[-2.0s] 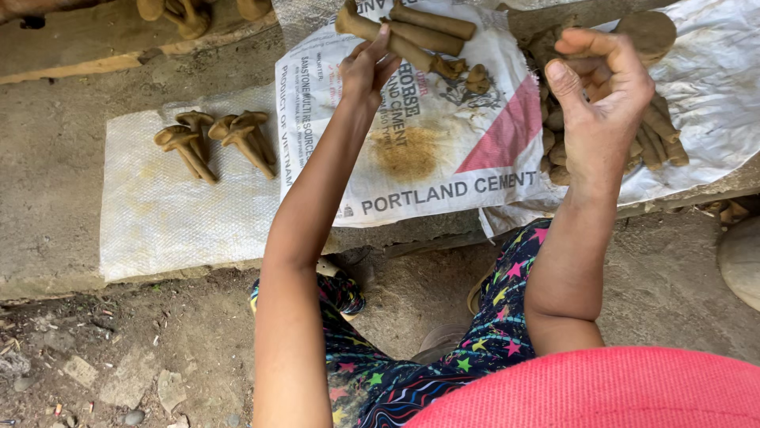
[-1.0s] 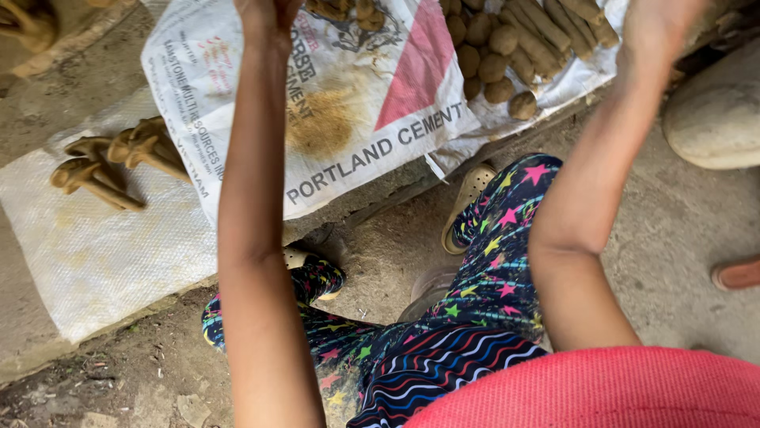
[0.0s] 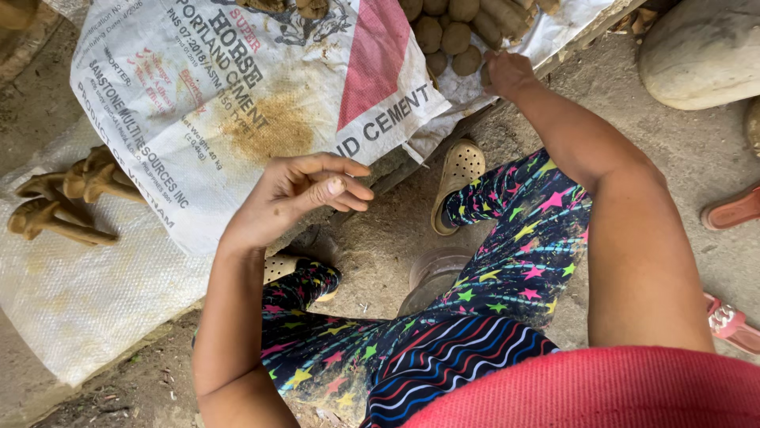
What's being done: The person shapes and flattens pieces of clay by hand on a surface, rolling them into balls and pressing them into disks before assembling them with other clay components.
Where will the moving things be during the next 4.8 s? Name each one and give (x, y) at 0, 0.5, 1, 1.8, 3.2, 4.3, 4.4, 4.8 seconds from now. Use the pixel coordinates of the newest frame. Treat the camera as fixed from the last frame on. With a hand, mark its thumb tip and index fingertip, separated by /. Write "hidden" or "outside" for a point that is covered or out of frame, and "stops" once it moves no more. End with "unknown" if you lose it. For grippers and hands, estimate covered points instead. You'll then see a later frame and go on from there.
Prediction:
rough clay ball: hidden hidden hidden hidden hidden (296, 115) (277, 129) (235, 144)
printed white cement sack: (247, 95) (247, 95) (247, 95) (222, 92) (239, 91) (251, 78) stops
left hand: (344, 185)/(363, 172) (352, 192)/(370, 177) (398, 232)/(409, 214) (433, 152)/(408, 136) (280, 146)/(293, 86) (255, 99)/(284, 76) (254, 120)/(267, 98) (227, 145)/(218, 128)
right hand: (493, 95)/(494, 67) (486, 99)/(492, 86) (486, 96)/(485, 58) (439, 127)/(430, 98) (408, 20)/outside unknown

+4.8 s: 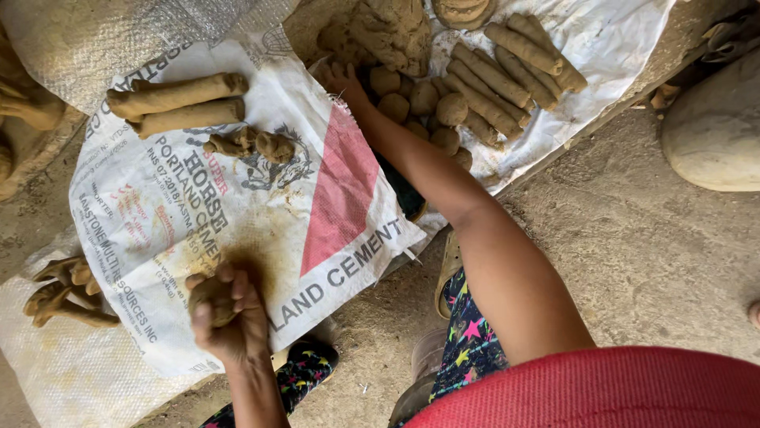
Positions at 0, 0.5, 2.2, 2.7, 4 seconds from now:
rough clay ball: (213, 301) (197, 307) (244, 269) (248, 203) (84, 294)
rough clay ball: hidden (331, 68) hidden (282, 169) (94, 261)
left hand: (202, 309)/(197, 283) (180, 314)/(190, 289) (270, 264)/(243, 236) (285, 195)/(236, 170) (238, 273)/(272, 199)
right hand: (317, 79)/(309, 66) (336, 72)/(333, 65) unknown

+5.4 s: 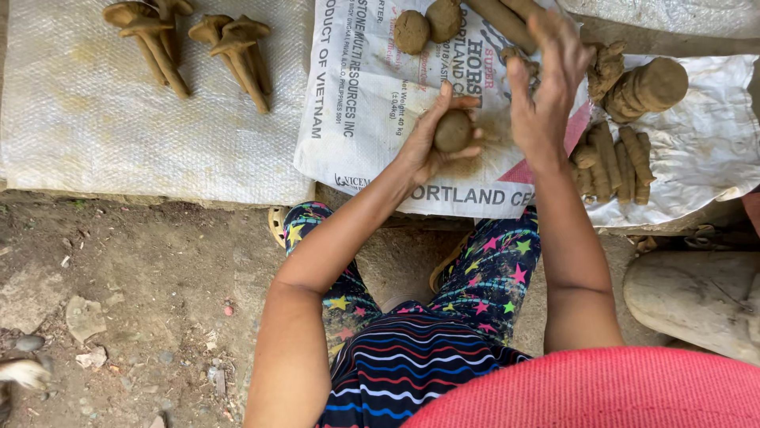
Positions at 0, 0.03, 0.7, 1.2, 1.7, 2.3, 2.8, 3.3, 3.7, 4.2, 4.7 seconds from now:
smooth clay ball: (452, 131) (450, 129) (433, 111) (458, 133) (432, 149) (427, 160) (438, 132) (457, 135) (469, 127) (444, 113) (457, 118)
left hand: (437, 86)/(477, 100) (439, 87)/(474, 103) (415, 74)/(443, 81) (448, 99)/(453, 93) (408, 81)/(446, 60) (418, 93)/(463, 89) (397, 74)/(449, 52) (449, 94)/(462, 97) (417, 88)/(459, 75) (417, 75)/(460, 81) (425, 80)/(462, 62)
right hand: (500, 65)/(530, 23) (502, 71)/(525, 35) (464, 138)/(477, 104) (486, 107)/(514, 19) (451, 156)/(456, 58) (424, 122)/(425, 83) (442, 144)/(425, 121) (472, 86)/(495, 7) (456, 95)/(492, 9) (474, 106)/(472, 43) (447, 147)/(462, 102)

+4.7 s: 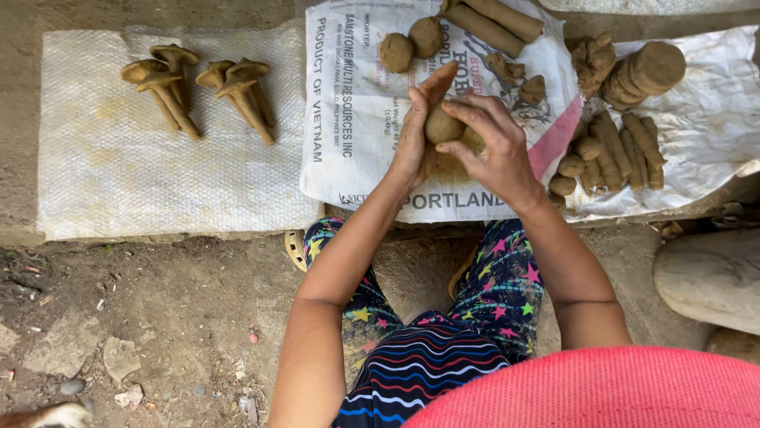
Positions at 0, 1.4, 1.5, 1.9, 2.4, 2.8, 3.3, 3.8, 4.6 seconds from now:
smooth clay ball: (445, 124) (443, 131) (443, 131) (402, 102) (440, 123) (450, 127) (463, 133) (476, 139) hidden
left hand: (409, 92)/(444, 70) (436, 99)/(455, 117) (435, 98)/(455, 117) (390, 77)/(418, 103) (421, 86)/(447, 106) (454, 108)/(461, 94) (443, 107)/(481, 105) (427, 115)/(467, 94) (412, 106)/(460, 102)
right hand: (439, 153)/(447, 108) (455, 147)/(454, 133) (456, 148)/(455, 135) (466, 150)/(475, 153) (519, 82)/(524, 72) (447, 105)/(479, 31) (435, 126)/(452, 49) (428, 144)/(454, 59) (434, 144)/(448, 58)

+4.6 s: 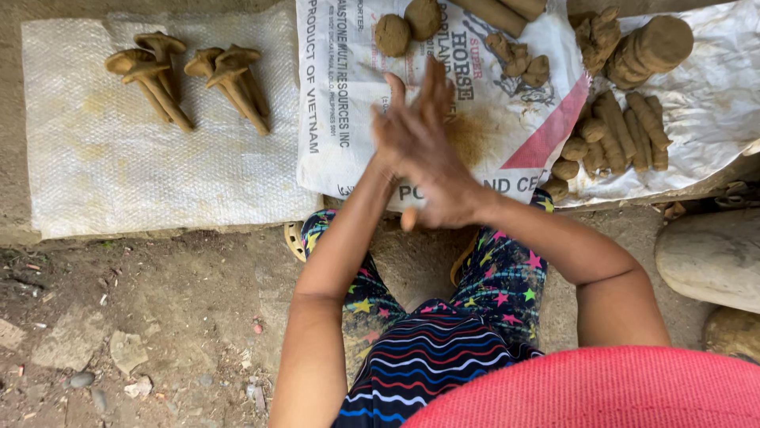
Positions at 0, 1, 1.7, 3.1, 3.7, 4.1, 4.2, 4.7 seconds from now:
rough clay ball: (392, 34) (392, 34) (392, 34) (395, 40) (403, 92) stops
smooth clay ball: hidden (452, 122) (447, 145) hidden (462, 50) stops
left hand: (406, 95)/(455, 90) (417, 89)/(448, 61) (395, 92)/(449, 69) (338, 73)/(359, 61) (380, 58)/(409, 62) (382, 61)/(410, 73) (382, 62)/(410, 74) (375, 62)/(409, 78)
right hand: (430, 133)/(443, 44) (445, 143)/(454, 90) (423, 135)/(442, 65) (410, 64)/(379, 24) (408, 126)/(393, 77) (412, 126)/(403, 91) (412, 124)/(406, 93) (420, 117)/(414, 106)

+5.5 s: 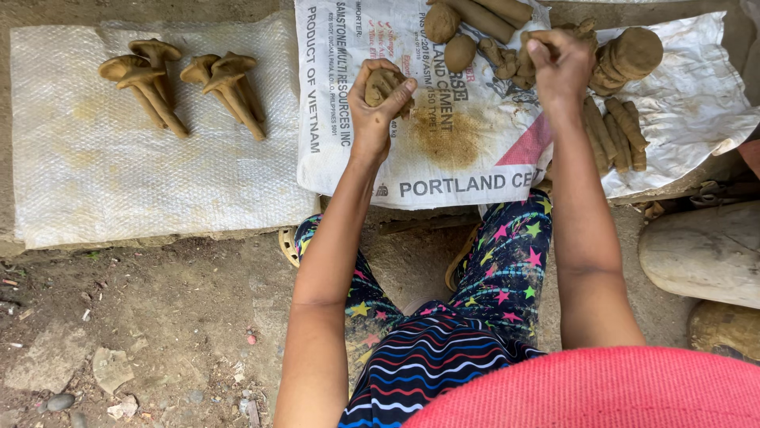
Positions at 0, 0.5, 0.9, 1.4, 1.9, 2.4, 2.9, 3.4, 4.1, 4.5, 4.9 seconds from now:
rough clay ball: (387, 92) (412, 109) (427, 126) (438, 138) (448, 150) (440, 128) (445, 119) (450, 110) (433, 145) (416, 150) (400, 155)
left hand: (413, 81)/(399, 70) (419, 84)/(415, 93) (424, 95)/(429, 91) (401, 124)/(422, 75) (380, 93)/(442, 84) (375, 79)/(422, 60) (414, 85)/(433, 97) (381, 87)/(419, 57) (430, 93)/(436, 73) (381, 80)/(435, 59) (370, 95)/(426, 72)
right hand: (533, 46)/(527, 41) (464, 67)/(512, 20) (415, 86)/outside (385, 165)/(403, 68) (411, 142)/(417, 44) (426, 123)/(417, 107) (451, 107)/(496, 30) (454, 92)/(431, 97) (416, 154)/(461, 43) (394, 155)/(425, 61) (412, 157)/(413, 63)

